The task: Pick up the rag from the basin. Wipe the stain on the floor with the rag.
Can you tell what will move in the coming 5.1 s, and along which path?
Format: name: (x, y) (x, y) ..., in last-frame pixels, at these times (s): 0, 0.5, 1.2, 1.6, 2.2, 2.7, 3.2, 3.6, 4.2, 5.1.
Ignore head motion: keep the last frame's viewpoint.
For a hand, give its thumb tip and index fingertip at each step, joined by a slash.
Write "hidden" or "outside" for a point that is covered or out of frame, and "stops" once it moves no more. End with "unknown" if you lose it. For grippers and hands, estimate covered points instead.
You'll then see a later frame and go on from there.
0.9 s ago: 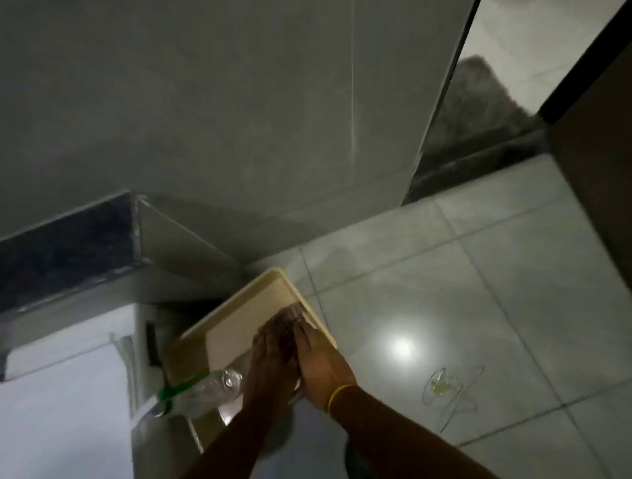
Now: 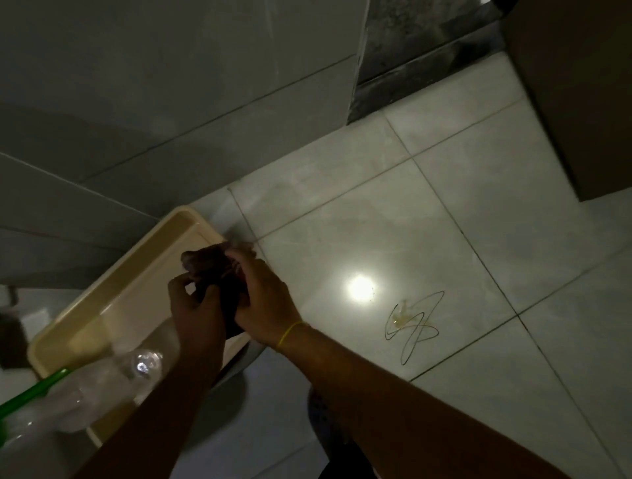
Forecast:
red checkered rag: (221, 281) (413, 334) (387, 309) (411, 374) (414, 335) (451, 294) (430, 369) (410, 296) (443, 306) (419, 335)
left hand: (223, 288)/(210, 272) (401, 341)/(403, 324) (371, 354)/(354, 331) (369, 354)/(354, 331) (371, 356)/(353, 332) (372, 355)/(354, 332) (377, 359)/(354, 332) (379, 360)/(355, 331) (380, 361)/(355, 331) (426, 336)/(415, 339)
right hand: (245, 301)/(241, 251) (413, 353)/(417, 318) (371, 319)/(379, 292) (400, 382)/(405, 352) (399, 348)/(409, 321) (434, 294)/(457, 281) (422, 375)/(430, 345) (393, 309)/(406, 285) (420, 312)/(435, 289) (423, 337)/(424, 335)

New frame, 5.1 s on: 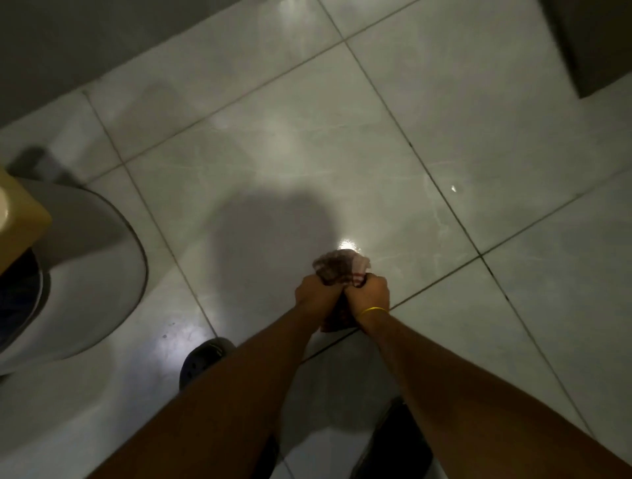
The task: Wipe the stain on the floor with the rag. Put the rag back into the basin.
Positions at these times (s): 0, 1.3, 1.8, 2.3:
red checkered rag: (341, 284) hidden outside outside

